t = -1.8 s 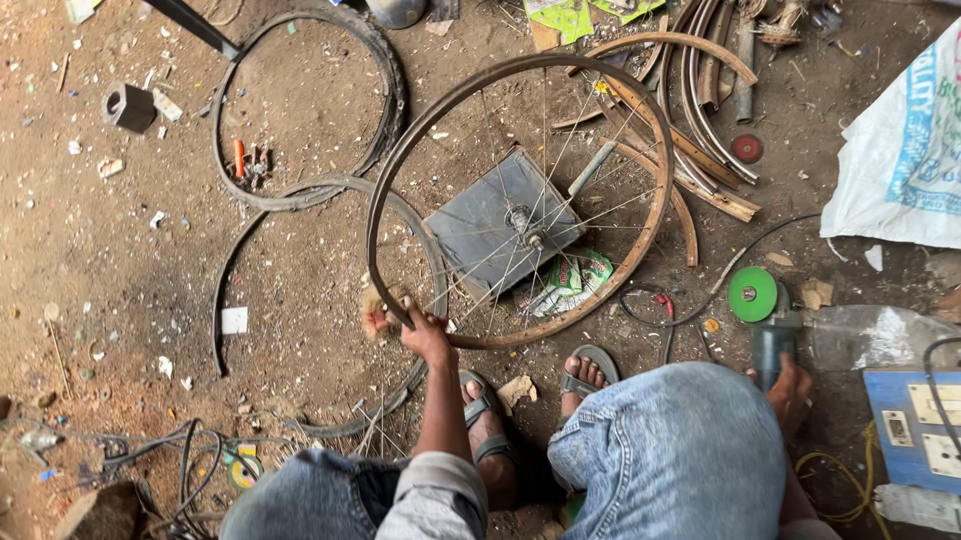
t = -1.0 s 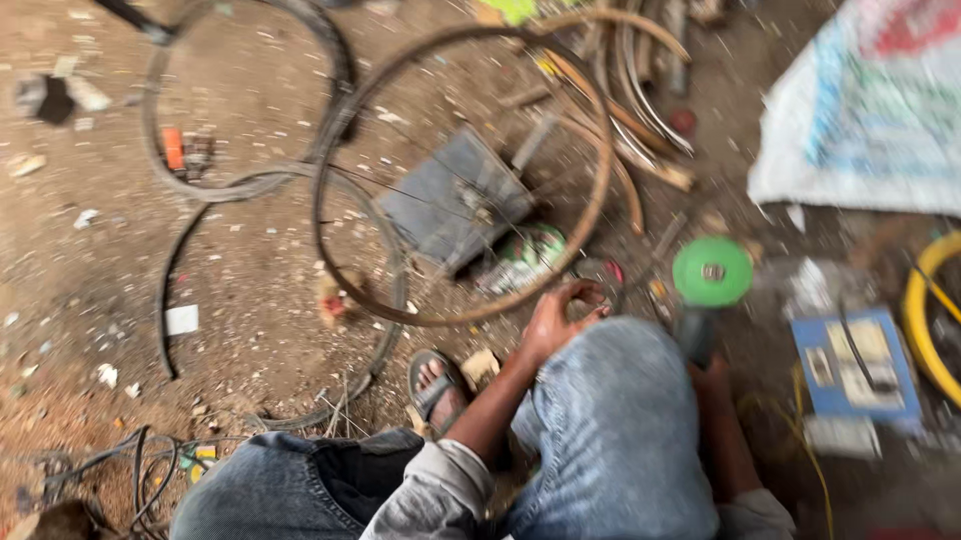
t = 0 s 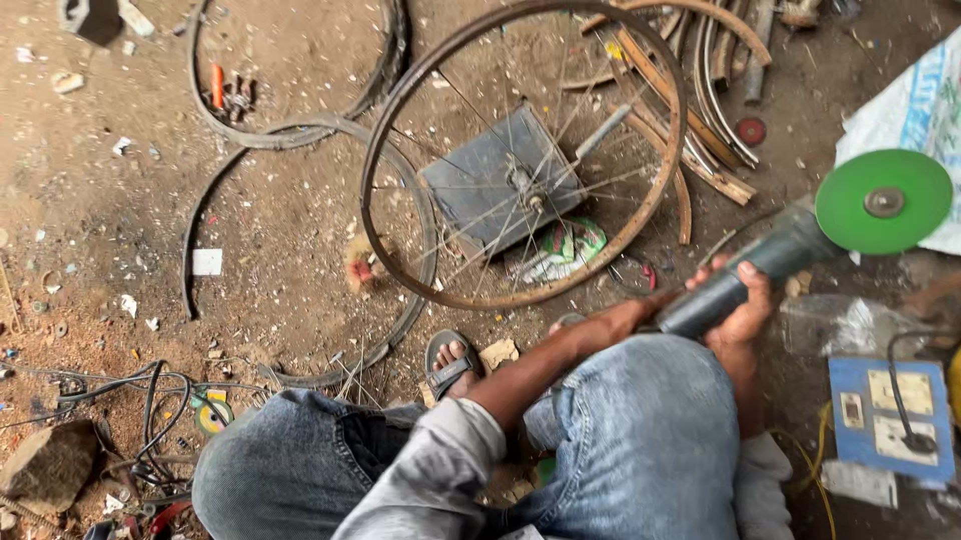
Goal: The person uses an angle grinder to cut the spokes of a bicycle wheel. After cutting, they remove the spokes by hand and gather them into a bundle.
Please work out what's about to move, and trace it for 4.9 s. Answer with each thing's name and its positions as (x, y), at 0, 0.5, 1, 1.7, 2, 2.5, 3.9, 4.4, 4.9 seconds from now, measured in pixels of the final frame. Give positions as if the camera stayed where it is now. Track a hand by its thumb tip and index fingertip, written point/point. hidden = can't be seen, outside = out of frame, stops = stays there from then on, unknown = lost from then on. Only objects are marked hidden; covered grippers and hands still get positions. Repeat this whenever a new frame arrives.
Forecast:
rusty spoked bicycle wheel: (522, 154) (512, 161) (501, 154) (494, 152) (491, 153) (499, 146) (509, 144) (510, 136) (519, 134)
angle grinder with green disc: (788, 249) (740, 242) (642, 160) (621, 144) (624, 141) (624, 134) (639, 133) (634, 114) (637, 112)
left hand: (664, 345)/(680, 289) (414, 98)/(393, 94) (351, 86)/(363, 125) (357, 93)/(369, 130) (356, 91)/(368, 121) (365, 91)/(376, 119) (366, 118)/(378, 140) (375, 178)/(384, 197) (394, 182)/(382, 189)
right hand: (745, 269)/(746, 250) (717, 278)/(757, 239) (648, 210)/(673, 125) (623, 190)/(648, 109) (625, 186)/(656, 100) (629, 182)/(653, 101) (645, 175)/(665, 103) (645, 164)/(668, 83) (645, 161)/(668, 81)

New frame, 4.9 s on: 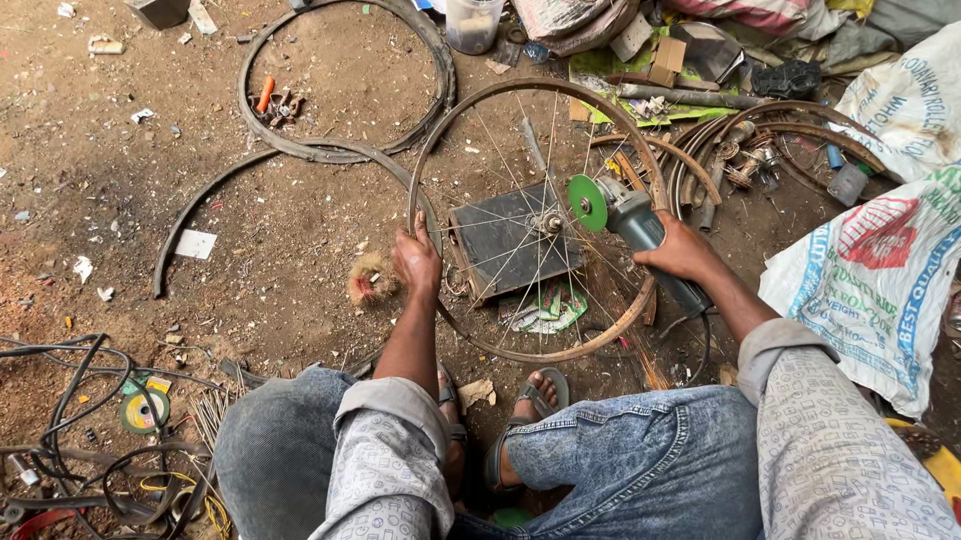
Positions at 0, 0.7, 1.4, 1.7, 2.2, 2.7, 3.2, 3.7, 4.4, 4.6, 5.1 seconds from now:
angle grinder with green disc: (637, 228) (638, 228) (656, 220) (645, 216) (637, 219) (633, 217) (633, 218) (632, 222) (644, 211) (642, 208) (638, 225)
left hand: (420, 227)/(400, 231) (421, 226)/(413, 240) (412, 274)/(422, 294) (404, 255)/(413, 268) (413, 262)/(424, 274) (417, 263)/(428, 272) (419, 260)/(429, 271) (419, 263)/(426, 268) (432, 244)/(429, 250) (436, 249)/(429, 245) (434, 233)/(432, 246)

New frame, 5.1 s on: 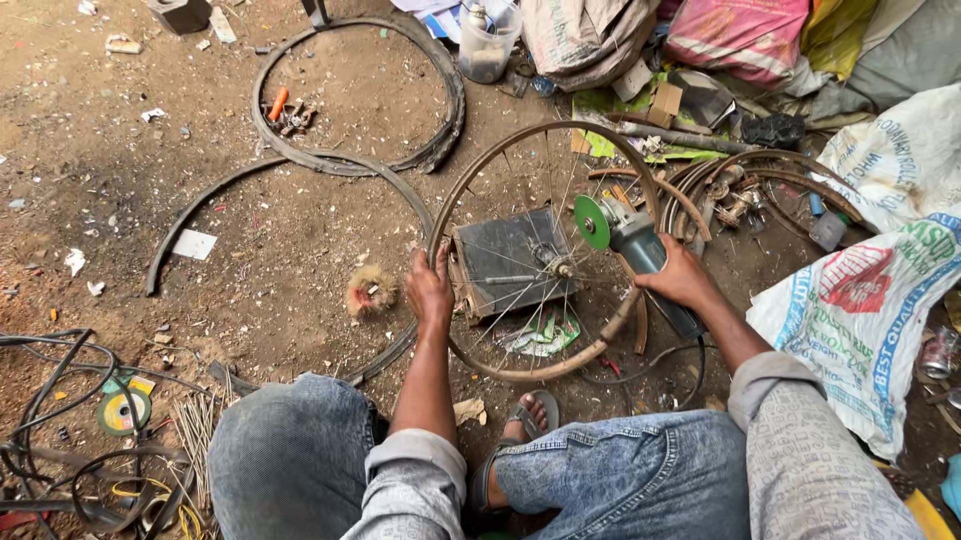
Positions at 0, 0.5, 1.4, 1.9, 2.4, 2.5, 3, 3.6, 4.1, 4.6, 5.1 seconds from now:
rusty spoked bicycle wheel: (544, 251) (539, 240) (539, 240) (539, 235) (538, 234) (537, 232) (539, 235) (539, 237) (532, 240) (534, 248) (525, 241)
angle grinder with green disc: (638, 251) (636, 249) (635, 249) (637, 249) (635, 248) (635, 247) (636, 254) (636, 257) (654, 249) (660, 252) (655, 245)
left hand: (439, 242)/(434, 254) (423, 251)/(419, 270) (422, 252)/(419, 270) (421, 253)/(427, 275) (420, 262)/(427, 283) (421, 265)/(425, 285) (423, 267)/(421, 284) (424, 270)/(422, 285) (418, 285)/(443, 306) (409, 247)/(408, 261) (423, 306)/(441, 322)
right hand: (639, 281)/(665, 230) (641, 282)/(662, 235) (639, 284)/(662, 233) (642, 285)/(662, 236) (640, 284)/(657, 241) (640, 284)/(658, 241) (637, 288)/(659, 242) (640, 289)/(660, 242) (651, 280)/(670, 246) stops

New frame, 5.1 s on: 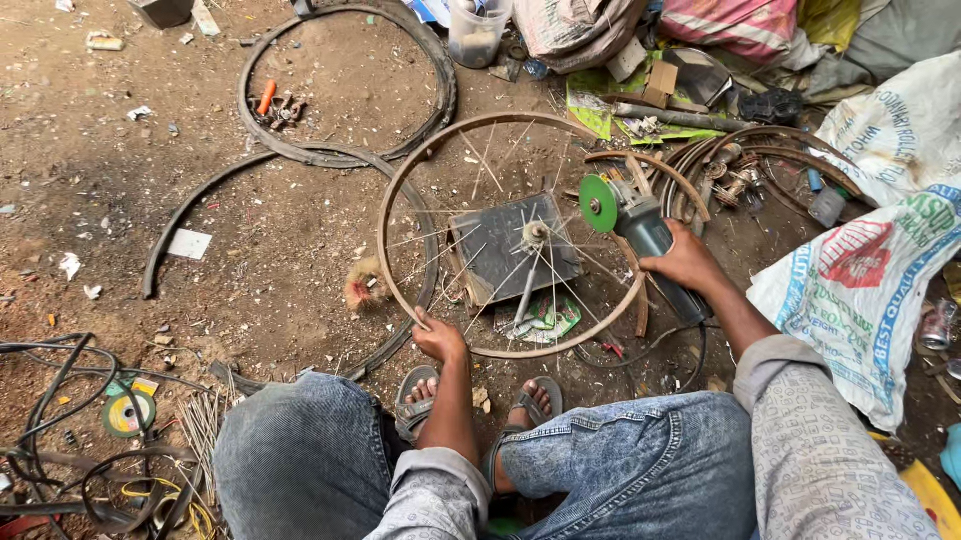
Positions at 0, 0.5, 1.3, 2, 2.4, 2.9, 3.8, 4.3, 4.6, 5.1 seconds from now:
angle grinder with green disc: (643, 233) (636, 239) (634, 252) (634, 256) (659, 239) (634, 275) (623, 272) stops
left hand: (415, 307)/(435, 322) (419, 304)/(426, 311) (419, 300)/(428, 310) (418, 298)/(426, 310) (419, 283)/(422, 294) (422, 263)/(420, 276) (429, 261)/(420, 268) stops
right hand: (643, 267)/(658, 233) (640, 271)/(658, 226) (637, 282)/(654, 234) (640, 286)/(652, 246) (667, 281)/(682, 219) (665, 309)/(648, 248) (649, 307)/(638, 248) (649, 305)/(640, 248) (651, 303)/(637, 245) (647, 299)/(636, 241)

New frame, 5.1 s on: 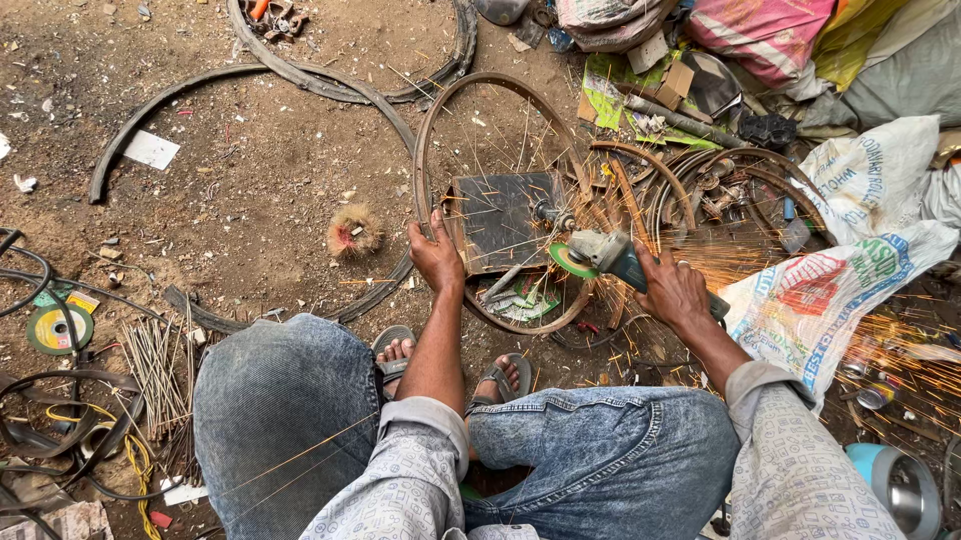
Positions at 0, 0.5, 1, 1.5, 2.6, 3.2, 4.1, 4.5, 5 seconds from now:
right hand: (638, 296)/(640, 239) (645, 292)/(647, 237) (648, 292)/(650, 237) (650, 295)/(660, 241) (620, 302)/(633, 249) (613, 300)/(629, 249) (622, 298)/(642, 246) (628, 296)/(641, 246) (632, 296)/(644, 244)

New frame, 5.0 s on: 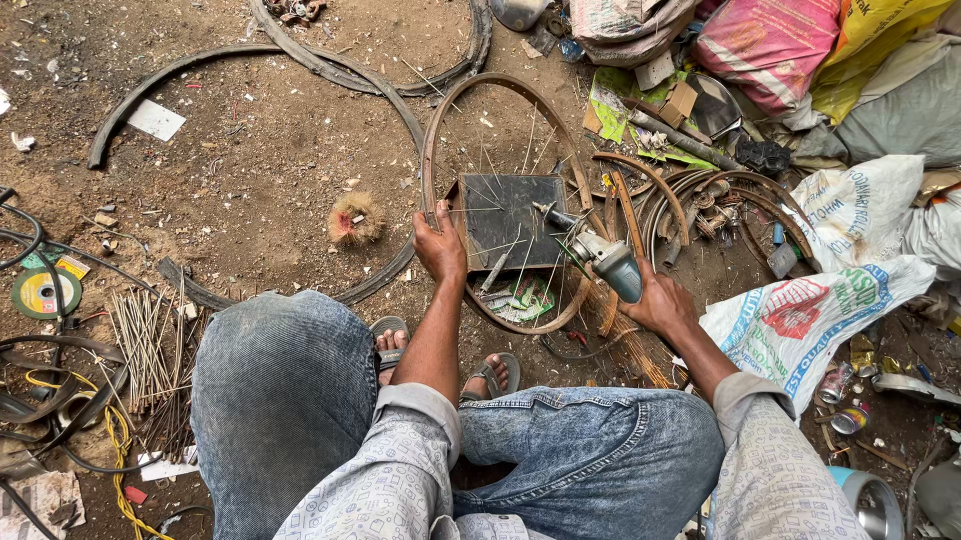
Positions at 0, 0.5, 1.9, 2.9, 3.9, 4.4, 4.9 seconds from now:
rusty spoked bicycle wheel: (510, 204) (510, 204) (504, 204) (542, 269) stops
angle grinder with green disc: (617, 272) (625, 269) (628, 265) (711, 488) (678, 443) (632, 489) (636, 488)
left hand: (440, 207)/(427, 215) (439, 206)/(430, 218) (433, 207)/(418, 215) (535, 321)/(510, 288) (620, 483)/(647, 476) (526, 303)/(535, 279) (435, 271)/(421, 240)
right hand: (627, 309)/(642, 259) (629, 306)/(649, 258) (631, 302)/(652, 257) (694, 507)/(676, 490) (659, 446)/(641, 433) (615, 487)/(625, 484) (617, 480)/(629, 489)

